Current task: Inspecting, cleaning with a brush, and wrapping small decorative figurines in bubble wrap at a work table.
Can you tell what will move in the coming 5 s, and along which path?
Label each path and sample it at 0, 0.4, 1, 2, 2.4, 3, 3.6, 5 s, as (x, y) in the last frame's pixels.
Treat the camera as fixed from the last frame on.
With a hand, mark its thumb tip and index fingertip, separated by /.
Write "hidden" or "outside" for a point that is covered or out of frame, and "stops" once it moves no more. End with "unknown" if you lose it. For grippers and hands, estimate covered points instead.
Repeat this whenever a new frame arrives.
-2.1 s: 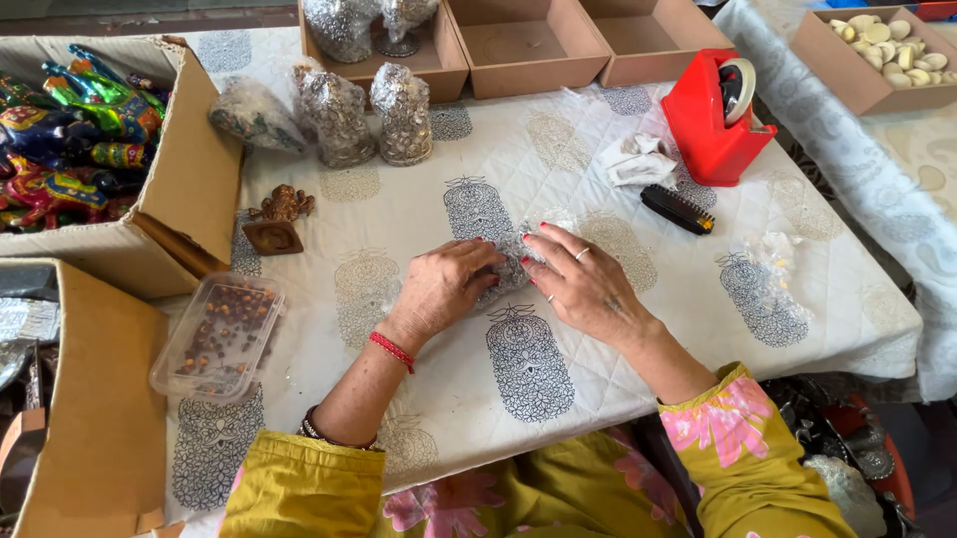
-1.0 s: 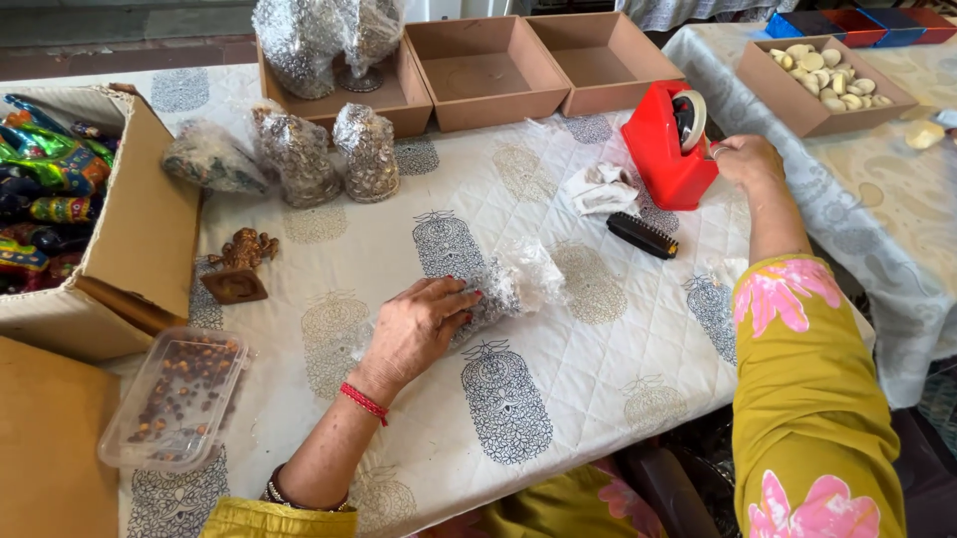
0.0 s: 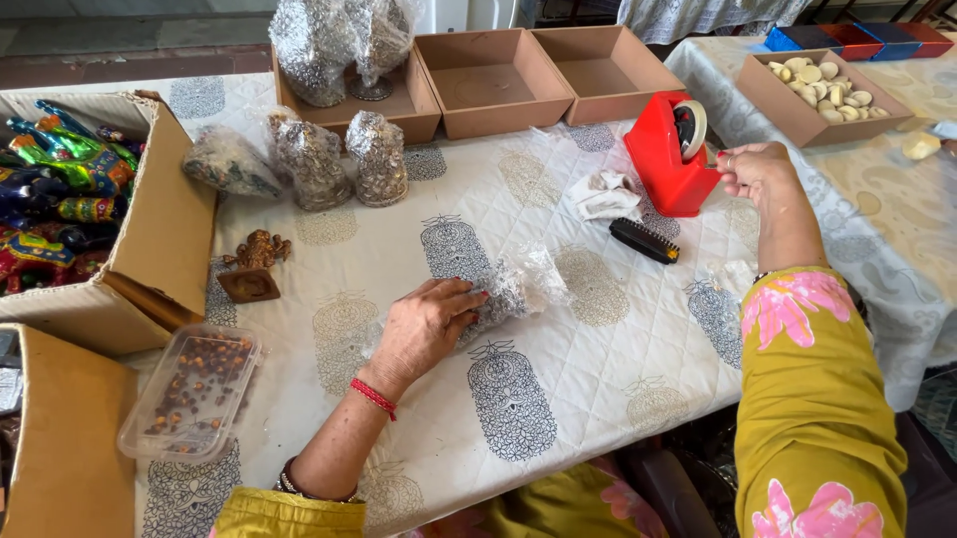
bubble-wrapped figurine: (501, 296) (500, 294) (498, 298) (483, 302) (492, 301) (474, 299) (485, 299) (463, 284)
left hand: (472, 316)/(483, 297) (470, 317)/(482, 298) (473, 319)/(482, 300) (472, 314)/(476, 304) (472, 315)/(476, 302) (471, 316)/(470, 308) (469, 316)/(468, 306) (447, 292)/(443, 267)
right hand: (720, 155)/(722, 156) (711, 175)/(714, 177) (681, 211)/(680, 206) (493, 291)/(496, 291) (516, 306)/(516, 306) (475, 279)/(465, 272) (486, 320)/(465, 275) (505, 293)/(470, 252)

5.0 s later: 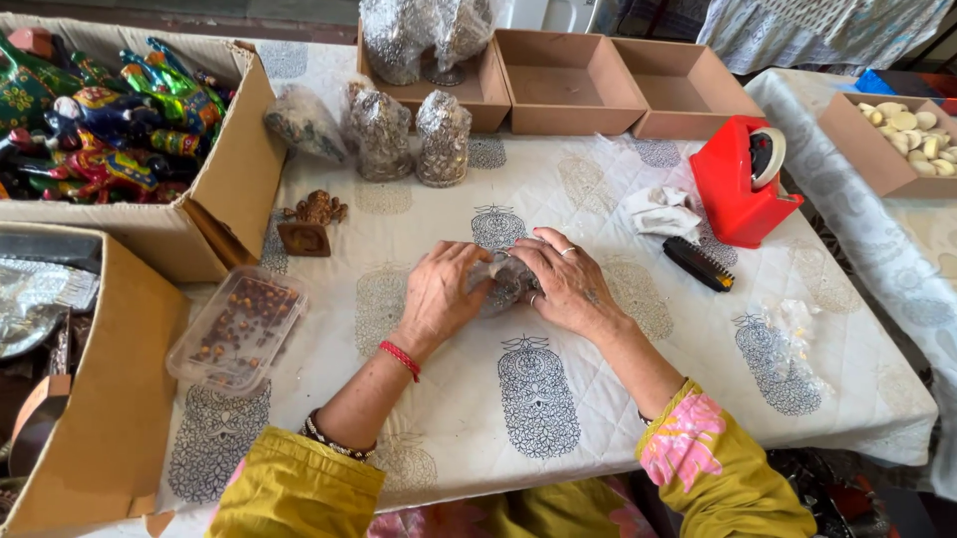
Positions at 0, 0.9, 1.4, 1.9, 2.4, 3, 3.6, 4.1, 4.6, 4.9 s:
bubble-wrapped figurine: (502, 281) (497, 282) (479, 288) (494, 266) (538, 255) (573, 235) (555, 255) (549, 278) (544, 282) (536, 279)
left hand: (486, 286)/(487, 260) (470, 308)/(468, 302) (430, 308)/(459, 271) (467, 302)/(481, 238) (533, 256)/(525, 248) (583, 235)/(548, 201) (569, 250)/(531, 227) (560, 293)/(523, 227) (556, 300)/(534, 217) (554, 294)/(510, 229)
right hand: (542, 297)/(514, 251) (529, 303)/(510, 261) (522, 302)/(497, 265) (534, 282)/(520, 243) (558, 283)/(544, 255) (575, 275)/(577, 203) (563, 285)/(562, 206) (586, 296)/(567, 253) (586, 281)/(572, 247) (580, 252)/(577, 230)

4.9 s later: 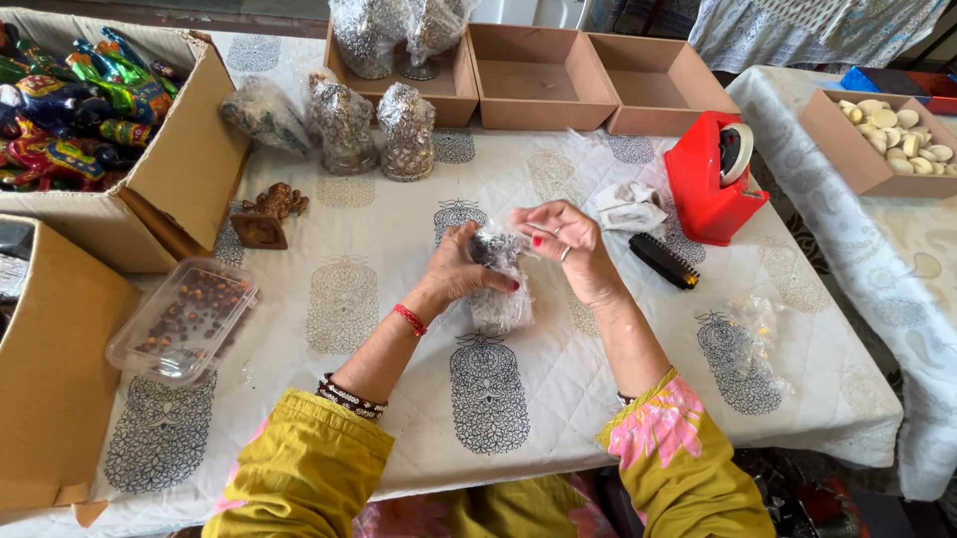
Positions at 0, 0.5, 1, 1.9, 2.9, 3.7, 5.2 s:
bubble-wrapped figurine: (498, 276) (472, 247) (478, 254) (488, 252) (478, 260) stops
left hand: (514, 292)/(475, 225) (477, 234)/(441, 222) (473, 242)/(436, 198) (477, 244)/(480, 233) (479, 310)/(483, 248) (482, 314)/(478, 252) (479, 317)/(477, 257)
right hand: (532, 248)/(529, 225) (479, 273)/(494, 243) (497, 274)/(502, 249) (509, 274)/(501, 248) (524, 246)/(522, 237) (751, 195)/(750, 203) (743, 219)/(745, 221)

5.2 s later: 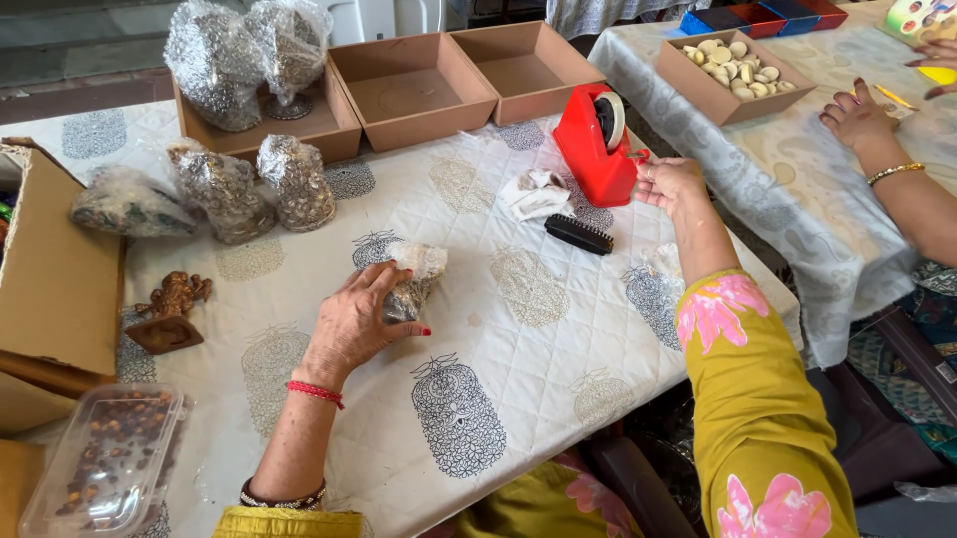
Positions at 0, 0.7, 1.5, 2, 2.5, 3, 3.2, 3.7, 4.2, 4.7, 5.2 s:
left hand: (426, 333)/(406, 274) (424, 332)/(406, 271) (428, 331)/(407, 269) (427, 331)/(404, 270) (426, 330)/(404, 270) (433, 335)/(407, 275) (432, 332)/(407, 274) (433, 331)/(403, 259) (352, 252)/(374, 279) (408, 285)/(417, 288) (419, 319)/(403, 257)
right hand: (638, 164)/(640, 165) (638, 177)/(644, 180) (431, 271)/(428, 274) (442, 287)/(444, 284) (473, 374)/(462, 372) (483, 365)/(468, 356) (467, 293)/(450, 296) (437, 271)/(419, 258) (412, 292)/(424, 263) (436, 306)/(424, 259) (455, 312)/(424, 288)

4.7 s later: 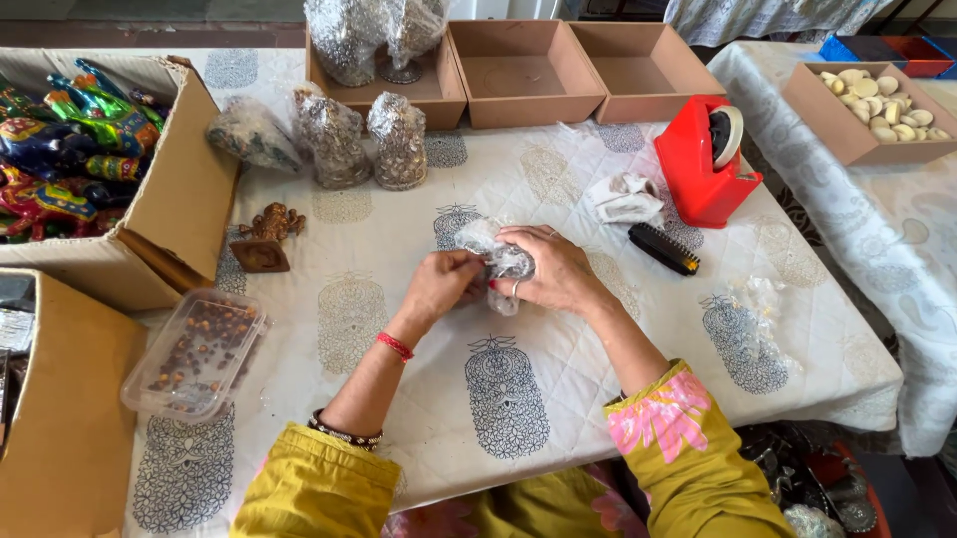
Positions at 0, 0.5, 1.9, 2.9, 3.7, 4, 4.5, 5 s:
bubble-wrapped figurine: (498, 263) (491, 267) (508, 276) (507, 279) (504, 280) (506, 280) (516, 273) (493, 280)
left hand: (477, 264)/(484, 268) (481, 298)/(479, 235) (482, 296)/(484, 262) (481, 299)/(483, 264) (478, 300)/(482, 265) (477, 300)/(482, 265) (490, 295)/(489, 264) (485, 298)/(485, 267)
right hand: (501, 288)/(499, 240) (518, 298)/(494, 269) (761, 169)/(766, 171) (744, 168)/(747, 171) (737, 196)/(739, 195) (736, 193)/(739, 195) (690, 219)/(689, 215) (500, 270)/(504, 268)

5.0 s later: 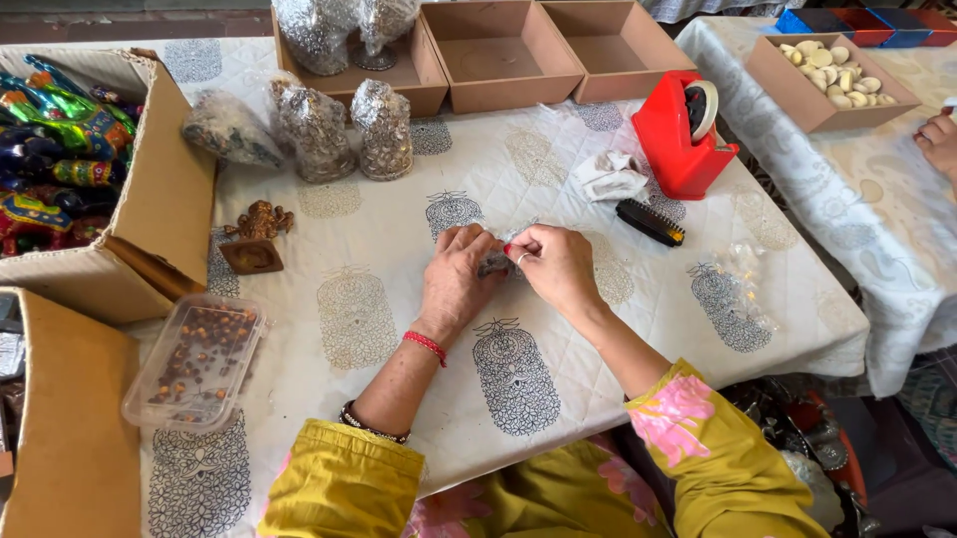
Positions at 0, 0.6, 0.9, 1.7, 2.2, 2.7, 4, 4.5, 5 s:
bubble-wrapped figurine: (505, 260) (507, 259) (522, 258) (530, 257) (490, 249) (479, 244) (467, 242) (470, 239) (476, 241)
left hand: (498, 279)/(497, 248) (501, 281)/(497, 250) (508, 282)/(497, 251) (562, 296)/(540, 222) (500, 254)/(508, 221) (510, 272)/(512, 247) (500, 262)/(511, 242) (501, 257)/(511, 234) (502, 269)/(509, 224)
right hand: (512, 249)/(516, 247) (515, 261)/(523, 244) (546, 229)/(554, 216) (540, 208)/(537, 213) (522, 247)/(512, 218) (511, 253)/(511, 238) (516, 252)/(498, 220) (509, 250)/(501, 223) (519, 260)/(501, 226)

